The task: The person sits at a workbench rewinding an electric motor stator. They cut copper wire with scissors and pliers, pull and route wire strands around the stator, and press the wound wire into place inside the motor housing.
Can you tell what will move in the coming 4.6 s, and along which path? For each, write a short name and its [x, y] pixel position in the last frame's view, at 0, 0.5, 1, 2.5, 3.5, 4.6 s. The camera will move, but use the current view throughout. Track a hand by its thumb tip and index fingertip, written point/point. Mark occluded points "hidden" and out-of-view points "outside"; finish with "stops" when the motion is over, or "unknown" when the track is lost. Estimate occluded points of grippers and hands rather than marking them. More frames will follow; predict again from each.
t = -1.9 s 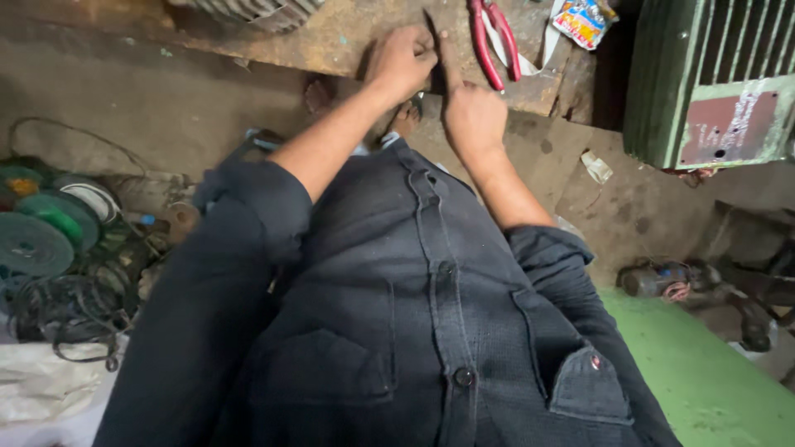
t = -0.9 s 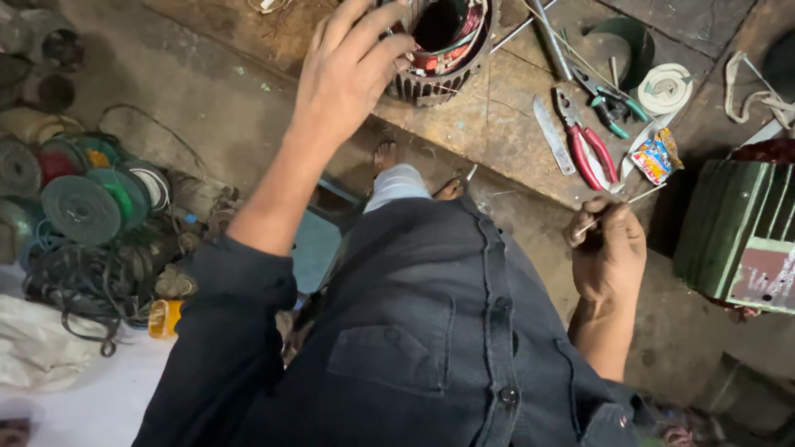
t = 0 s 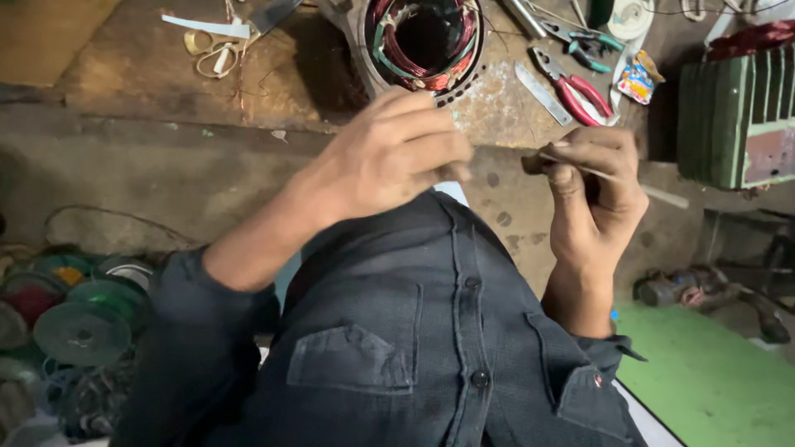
short cream insulation sleeve: [627, 184] [674, 207] [627, 197] [406, 115] [327, 23] [327, 23]
brown cardboard box: [43, 35] [43, 35] [43, 35] [43, 35] hidden outside
left hand: [465, 176]/[454, 162] [504, 163]/[477, 150] [510, 158]/[481, 146] [394, 112]/[400, 98] [345, 67]/[333, 69] [39, 24]/[2, 14]
right hand: [556, 166]/[558, 156] [589, 188]/[624, 188] [546, 173]/[576, 173] [411, 227]/[419, 194] [551, 112]/[561, 112] [477, 149]/[483, 141]

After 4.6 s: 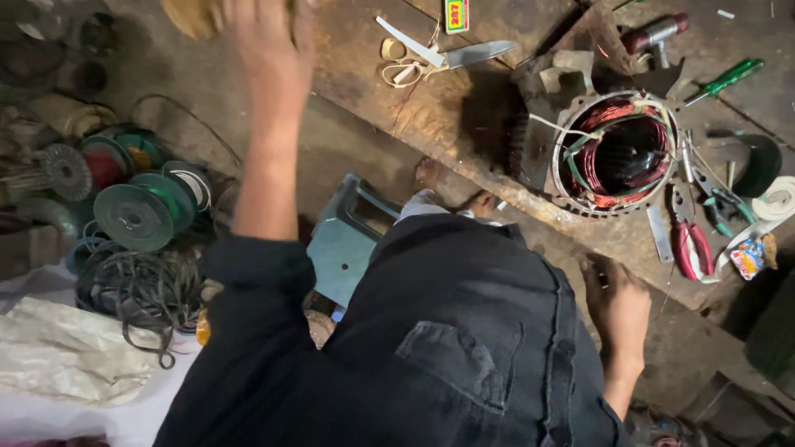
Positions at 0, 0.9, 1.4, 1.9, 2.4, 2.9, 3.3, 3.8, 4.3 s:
brown cardboard box: [199, 15] [233, 16] hidden hidden hidden hidden hidden hidden hidden
left hand: [310, 19]/[290, 1] [329, 61]/[310, 50] unknown
right hand: [584, 262]/[593, 257] [569, 272]/[578, 265] [593, 270]/[600, 269] [636, 257]/[645, 252] [686, 233]/[719, 215] [583, 253]/[589, 244] [676, 216]/[715, 204] [618, 254]/[624, 254] [524, 223]/[527, 214]

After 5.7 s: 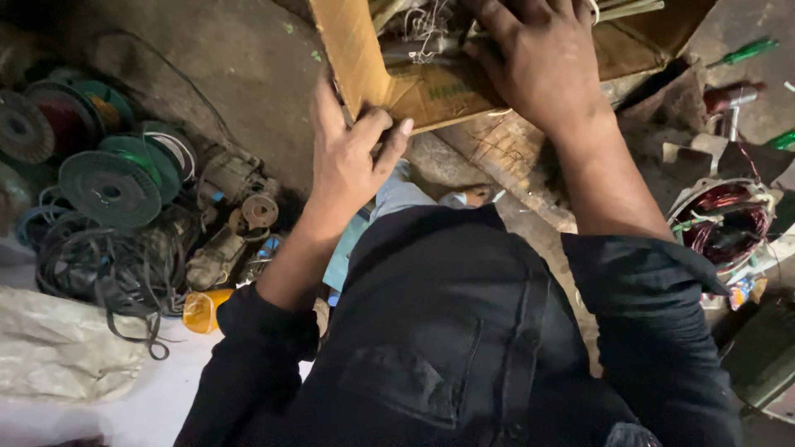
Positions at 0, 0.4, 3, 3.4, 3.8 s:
long pale green insulation sleeve: hidden hidden hidden [588, 282] [775, 338]
brown cardboard box: [478, 56] [480, 53] [430, 11] outside outside
left hand: [407, 126]/[385, 119] [408, 129]/[386, 124] [394, 49]/[375, 40] [529, 108]/[533, 61] [548, 217]/[556, 207]
right hand: [477, 48]/[485, 4] [472, 59]/outside [591, 6]/[601, 3] [592, 280]/[579, 254] [723, 363]/[732, 364]

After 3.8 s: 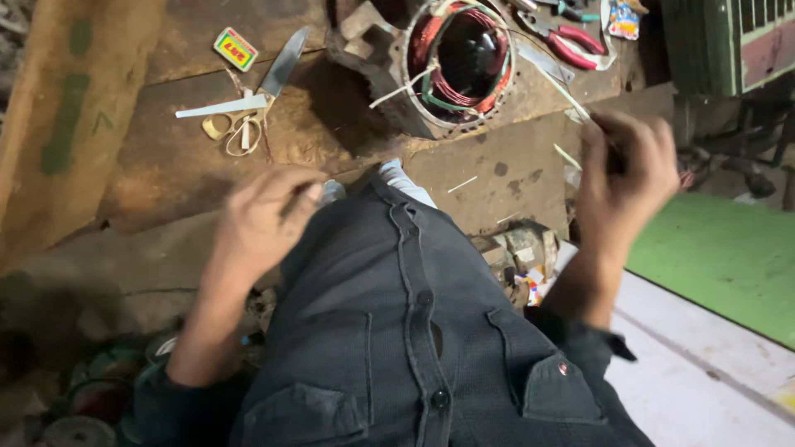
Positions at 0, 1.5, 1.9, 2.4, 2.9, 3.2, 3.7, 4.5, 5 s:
flat steel knife blade: [547, 63] hidden [529, 73] [510, 68] [510, 66] [503, 56] [540, 55] stops
long pale green insulation sleeve: [559, 89] [566, 12] [531, 45] [520, 48] [509, 48] [501, 42] outside stops
short pale green insulation sleeve: hidden hidden hidden hidden hidden hidden [616, 93] [742, 63] [715, 54]
left hand: [318, 188]/[314, 176] [551, 26]/[540, 19] [513, 61]/[501, 59] [504, 59]/[491, 52] [496, 55]/[478, 46] [496, 56]/[482, 44] [621, 95]/[619, 84] [609, 72]/[635, 38] [642, 70]/[669, 35]
right hand: [583, 130]/[588, 125] [560, 78]/[561, 55] [552, 105]/[547, 73] [531, 108]/[523, 70] [525, 101]/[520, 59] [524, 92]/[517, 51] [612, 101]/[619, 51] [714, 70]/[709, 62] [692, 65]/[709, 49]

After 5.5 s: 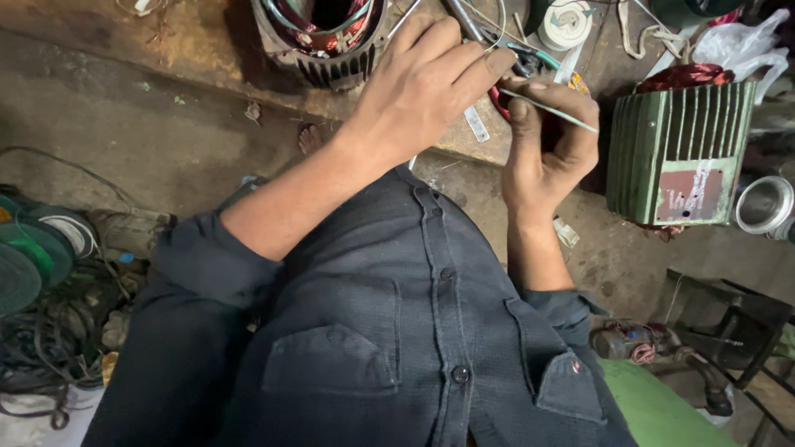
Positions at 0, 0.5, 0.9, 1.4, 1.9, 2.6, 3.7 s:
short pale green insulation sleeve: [550, 109] [496, 79] [412, 6] outside outside outside hidden
left hand: [468, 81]/[499, 51] [406, 21]/outside outside outside [280, 33]/[280, 16] [148, 64]/[141, 57] unknown
right hand: [518, 103]/[538, 94] [467, 68]/[479, 59] [451, 30]/[460, 23] [408, 90]/[424, 72] [466, 130]/[473, 121] [459, 119]/[470, 104] [112, 14]/outside

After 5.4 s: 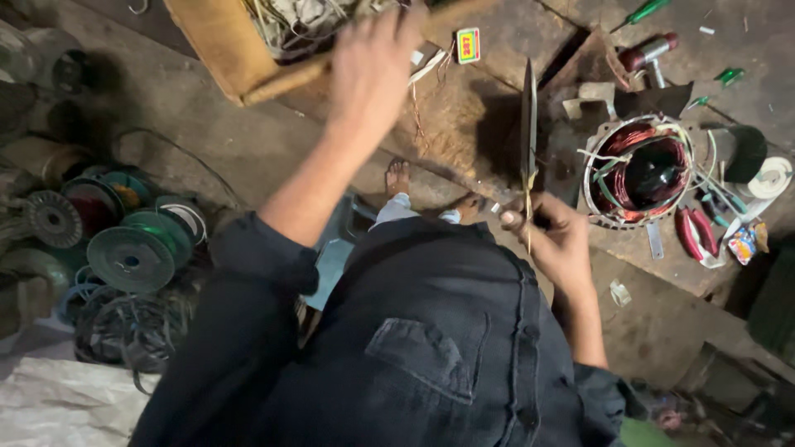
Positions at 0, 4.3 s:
brass-handled scissors: [528, 161] [501, 170]
right hand: [504, 216]/[509, 213] [489, 222]/[497, 229]

